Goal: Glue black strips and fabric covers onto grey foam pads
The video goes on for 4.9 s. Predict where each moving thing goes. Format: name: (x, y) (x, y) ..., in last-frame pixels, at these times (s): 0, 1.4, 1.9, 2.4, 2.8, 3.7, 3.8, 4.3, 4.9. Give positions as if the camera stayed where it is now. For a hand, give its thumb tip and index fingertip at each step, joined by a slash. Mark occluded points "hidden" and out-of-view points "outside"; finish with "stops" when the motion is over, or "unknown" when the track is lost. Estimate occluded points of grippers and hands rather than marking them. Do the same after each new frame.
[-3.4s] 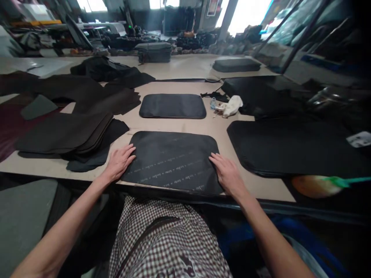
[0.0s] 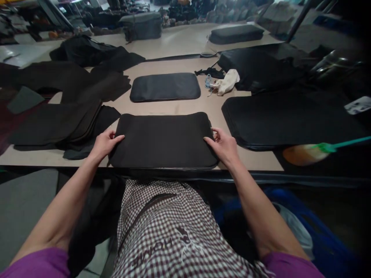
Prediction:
glue bottle with green nozzle: (306, 154) (306, 154) (238, 147) (177, 141) (135, 137) (130, 125) (132, 120) (160, 111) (232, 119)
left hand: (124, 137)/(119, 138) (146, 142)/(145, 125) (162, 155)/(164, 140) (161, 156)/(163, 140) (161, 154)/(163, 141) (159, 154)/(160, 140) (159, 153)/(160, 139) (159, 153)/(161, 139) (161, 153)/(164, 140)
right hand: (205, 137)/(210, 130) (239, 142)/(242, 140) unknown

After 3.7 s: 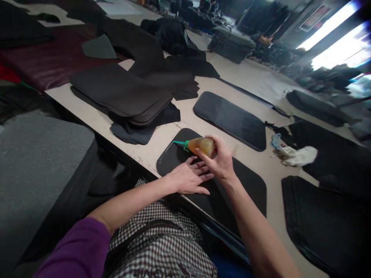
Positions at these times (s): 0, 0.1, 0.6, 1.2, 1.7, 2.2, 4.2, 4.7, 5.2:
glue bottle with green nozzle: (200, 146) (204, 141) (235, 150) (304, 209) (318, 267) (260, 239) hidden hidden hidden
grey foam pad: (41, 178) (41, 178) (41, 178) (41, 178) (41, 178) (41, 178) outside outside (58, 195)
left hand: (210, 194)/(213, 176) (212, 195)/(214, 176) (211, 194)/(214, 176) (209, 192)/(216, 178) (207, 191)/(214, 177) (215, 182)/(215, 169) (82, 163)/(76, 163) (57, 158)/(53, 161) unknown
right hand: (197, 150)/(204, 138) (200, 144)/(208, 134) (234, 152)/(244, 145) (318, 219)/(334, 216) outside (290, 270)/(288, 250) unknown

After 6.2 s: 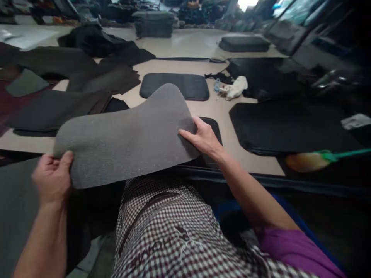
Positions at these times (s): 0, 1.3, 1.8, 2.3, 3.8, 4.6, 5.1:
grey foam pad: (128, 143) (178, 136) (178, 137) (176, 140) stops
left hand: (76, 155)/(69, 154) (135, 133)/(129, 132) (135, 132)/(130, 131) (134, 133)/(130, 132) (134, 136)/(129, 132) (133, 137)/(130, 129) (131, 135)/(135, 132)
right hand: (181, 132)/(183, 123) (223, 144)/(225, 137) (219, 147)/(224, 137) (215, 151)/(209, 148) (215, 150)/(212, 147) (216, 150)/(212, 147) (220, 149)/(209, 141)

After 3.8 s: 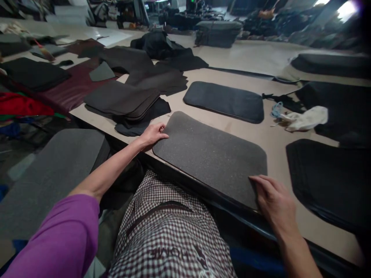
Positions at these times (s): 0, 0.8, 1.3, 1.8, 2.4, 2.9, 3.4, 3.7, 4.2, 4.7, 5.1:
glue bottle with green nozzle: outside outside outside outside outside outside outside outside (219, 134) (178, 137) (182, 128)
left hand: (167, 137)/(165, 132) (167, 138)/(166, 130) (165, 136)/(169, 133) (191, 143)/(195, 130) (192, 146)/(196, 134) (192, 146)/(194, 133) (192, 146)/(194, 133) (193, 147)/(195, 134) (204, 159)/(205, 145) (201, 160)/(201, 148) (204, 160)/(200, 143)
right hand: (255, 184)/(251, 179) (256, 185)/(251, 179) (262, 186)/(249, 171) (232, 162)/(244, 149) (232, 153)/(243, 145) (271, 179)/(266, 172) outside outside (216, 139)/(223, 127) (176, 141)/(181, 130) (179, 130)/(186, 121)

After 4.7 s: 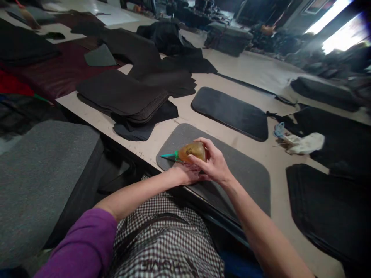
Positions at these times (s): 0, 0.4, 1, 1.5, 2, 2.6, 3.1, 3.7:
glue bottle with green nozzle: (191, 153) (195, 141) (218, 132) (273, 162) (356, 214) (196, 175) (268, 221) outside
left hand: (208, 177)/(208, 162) (213, 179)/(209, 158) (211, 173)/(206, 152) (208, 171)/(206, 152) (203, 161)/(202, 152) (177, 157)/(175, 151) (176, 156)/(174, 149) (211, 167)/(210, 155)
right hand: (189, 158)/(194, 143) (192, 143)/(199, 133) (214, 131)/(224, 125) (272, 160)/(282, 158) (365, 214)/outside (195, 177)/(203, 169) (270, 222)/(271, 209) outside

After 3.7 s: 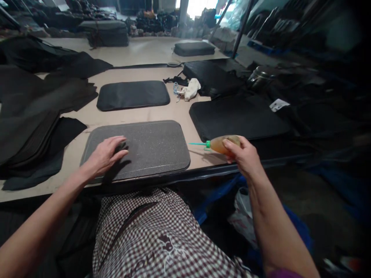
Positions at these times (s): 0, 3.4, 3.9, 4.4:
glue bottle with green nozzle: (224, 144) hidden hidden (247, 144)
left hand: (124, 151)/(125, 141) outside outside (72, 147)/(76, 145)

